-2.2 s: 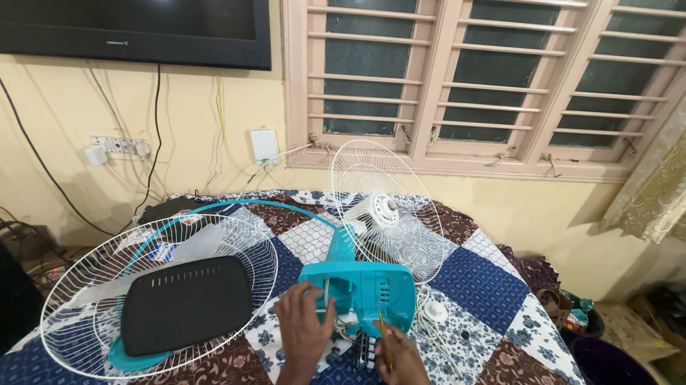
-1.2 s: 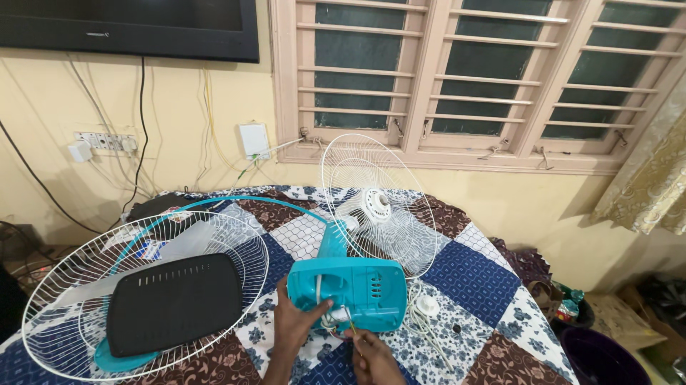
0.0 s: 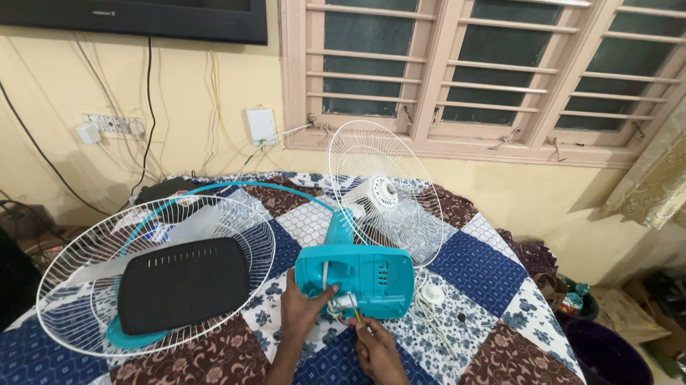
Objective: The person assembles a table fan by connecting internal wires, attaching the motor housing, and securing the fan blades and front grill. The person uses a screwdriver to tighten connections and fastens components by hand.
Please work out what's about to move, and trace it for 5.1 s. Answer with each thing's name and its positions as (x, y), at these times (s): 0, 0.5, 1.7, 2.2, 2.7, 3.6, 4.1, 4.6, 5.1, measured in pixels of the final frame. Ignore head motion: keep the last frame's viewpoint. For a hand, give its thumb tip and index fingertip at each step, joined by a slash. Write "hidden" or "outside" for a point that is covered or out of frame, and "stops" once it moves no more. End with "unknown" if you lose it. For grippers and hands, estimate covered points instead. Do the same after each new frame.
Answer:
yellow-handled screwdriver: (358, 318) (358, 319) (366, 319) (380, 315) (375, 325) (375, 326) (456, 297) (446, 251) (450, 257)
left hand: (338, 288)/(308, 270) (336, 292)/(304, 270) (349, 297)/(314, 281) (345, 296)/(310, 278) (358, 305)/(303, 270) (350, 295)/(288, 265) (312, 280)/(284, 268) (315, 302)/(285, 295) (377, 300)/(318, 273)
right hand: (360, 325)/(350, 324) (360, 327)/(349, 325) (365, 328)/(367, 312) (377, 324)/(379, 306) (380, 333)/(371, 323) (381, 337)/(371, 325) (446, 300)/(440, 310) (425, 256)/(440, 257) (428, 263)/(430, 262)

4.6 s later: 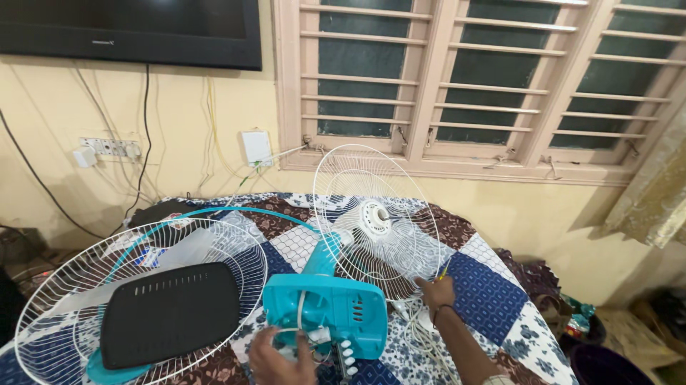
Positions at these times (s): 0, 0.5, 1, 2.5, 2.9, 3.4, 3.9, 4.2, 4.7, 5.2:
teal table fan with white rear grill: (324, 256) (324, 253) (342, 264) (349, 275) (352, 275) (352, 279) (346, 276) stops
yellow-handled screwdriver: (442, 276) (445, 283) (473, 347) (372, 343) (390, 359) (324, 377) (308, 361) (309, 366) (306, 370) (295, 378)
left hand: (303, 334)/(272, 327) (368, 331)/(308, 302) (325, 349)/(300, 293) (336, 365)/(301, 322) (313, 347)/(304, 330) (308, 351)/(300, 337) (301, 353)/(294, 331) (279, 334)/(256, 306) (281, 313)/(257, 285) (292, 355)/(295, 349)
right hand: (420, 282)/(435, 282) (422, 289)/(424, 287) (440, 347)/(461, 340) (335, 360)/(364, 347) (375, 365)/(377, 370) outside/(319, 380) (310, 369)/(298, 371) (311, 369)/(299, 372) (309, 369)/(297, 370) outside/(301, 361)

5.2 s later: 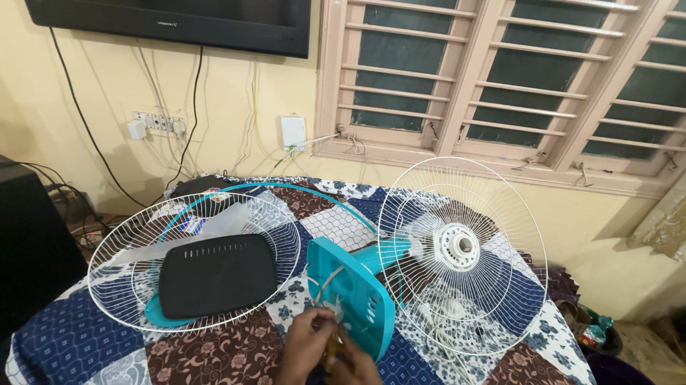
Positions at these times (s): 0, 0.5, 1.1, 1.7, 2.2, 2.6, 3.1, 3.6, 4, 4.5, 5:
yellow-handled screwdriver: (333, 340) (321, 321) (313, 310) (317, 307) (333, 314) (307, 310) (314, 309) (314, 308) (314, 308) (314, 308) (316, 301)
left hand: (334, 319)/(336, 314) (329, 318)/(332, 312) (322, 307)/(320, 304) (319, 306)/(324, 300) (331, 311)/(337, 311) (318, 304)/(323, 301) (326, 306)/(325, 305) (323, 307)/(325, 305) (323, 305)/(325, 302) (325, 303)/(326, 302) (322, 295)/(323, 306)
right hand: (334, 361)/(337, 328) (376, 313)/(404, 289) (375, 303)/(383, 282) (378, 342)/(403, 334) (329, 343)/(326, 334) (396, 329)/(393, 329) (389, 274)/(377, 276) (382, 285)/(374, 274) (381, 286)/(374, 274) (380, 287)/(373, 278) (365, 299)/(378, 269)

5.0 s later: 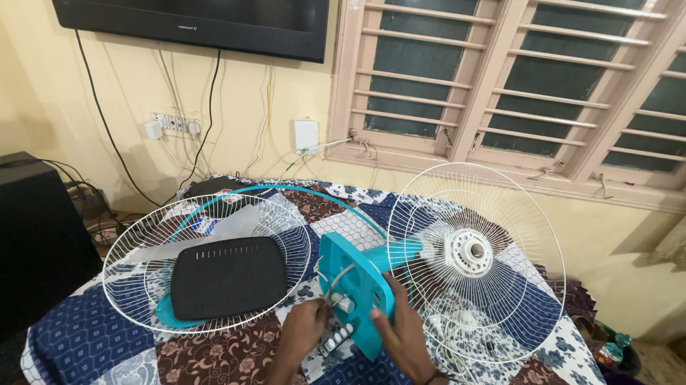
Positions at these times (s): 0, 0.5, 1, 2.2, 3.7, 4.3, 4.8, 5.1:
yellow-handled screwdriver: (324, 308) (328, 305) (329, 302) (329, 307) (325, 306) (339, 298) (323, 301) (311, 303)
left hand: (330, 302)/(330, 314) (333, 306)/(328, 309) (333, 307)/(328, 310) (329, 312)/(328, 306) (331, 312)/(334, 318) (350, 300)/(348, 292) (336, 308)/(336, 305) (324, 310)/(325, 305)
right hand: (375, 309)/(388, 278) (382, 316)/(391, 281) (383, 317)/(392, 284) (386, 321)/(396, 284) (386, 321)/(396, 289) (389, 323)/(400, 289) (387, 326)/(395, 287) (367, 321)/(377, 293)

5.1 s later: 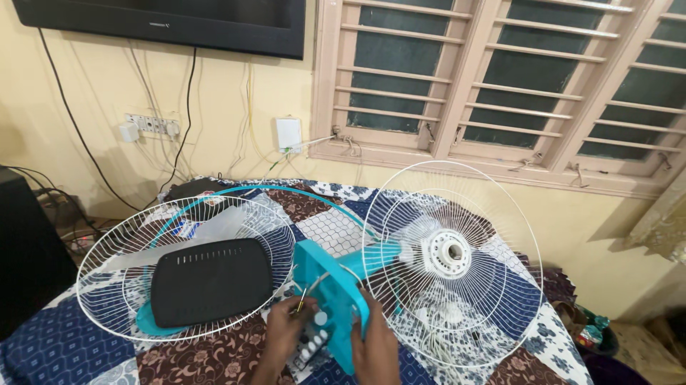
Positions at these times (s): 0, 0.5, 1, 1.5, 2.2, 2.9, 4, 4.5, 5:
yellow-handled screwdriver: (300, 304) (297, 306) (296, 313) (286, 315) (294, 347) (412, 348) (409, 317) (360, 321) (363, 317)
left hand: (313, 311)/(314, 306) (309, 311)/(309, 303) (303, 316)/(304, 307) (298, 319)/(295, 312) (323, 342)/(319, 334) (439, 354)/(425, 342) (422, 310)/(422, 296) (369, 308)/(369, 297) (379, 305)/(376, 289)
right hand: (356, 319)/(365, 292) (341, 339)/(358, 297) (373, 334)/(372, 313) (383, 333)/(377, 324) (402, 332)/(397, 319) (440, 355)/(436, 349) (526, 321)/(538, 321) (551, 360)/(543, 348) (541, 362)/(594, 361)

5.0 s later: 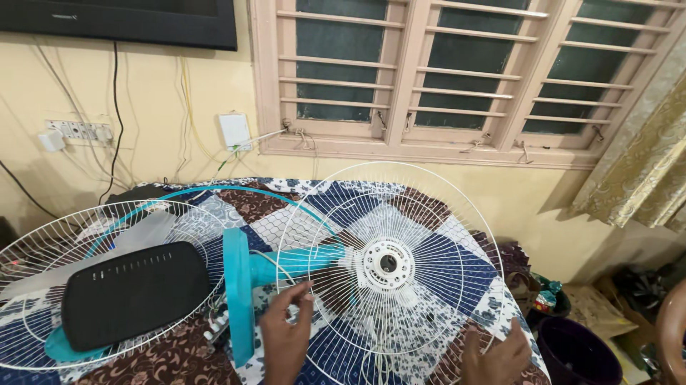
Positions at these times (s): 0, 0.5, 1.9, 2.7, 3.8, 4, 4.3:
teal table fan with white rear grill: (305, 260) (305, 260) (307, 242) (308, 236) stops
yellow-handled screwdriver: (295, 311) (372, 310) (430, 301) (400, 212) (406, 267) (413, 263) (423, 271)
left hand: (311, 297)/(309, 282) (370, 294)/(369, 287) (271, 251)/(252, 235) (276, 214)/(262, 210) (300, 243)/(302, 222) (299, 254)/(301, 222) (295, 255)/(299, 225)
right hand: (474, 331)/(518, 323) (371, 323)/(367, 300) (400, 310)/(428, 287) (385, 228)/(402, 203) (406, 270)/(408, 265) (419, 273)/(419, 261) (430, 277)/(428, 270)

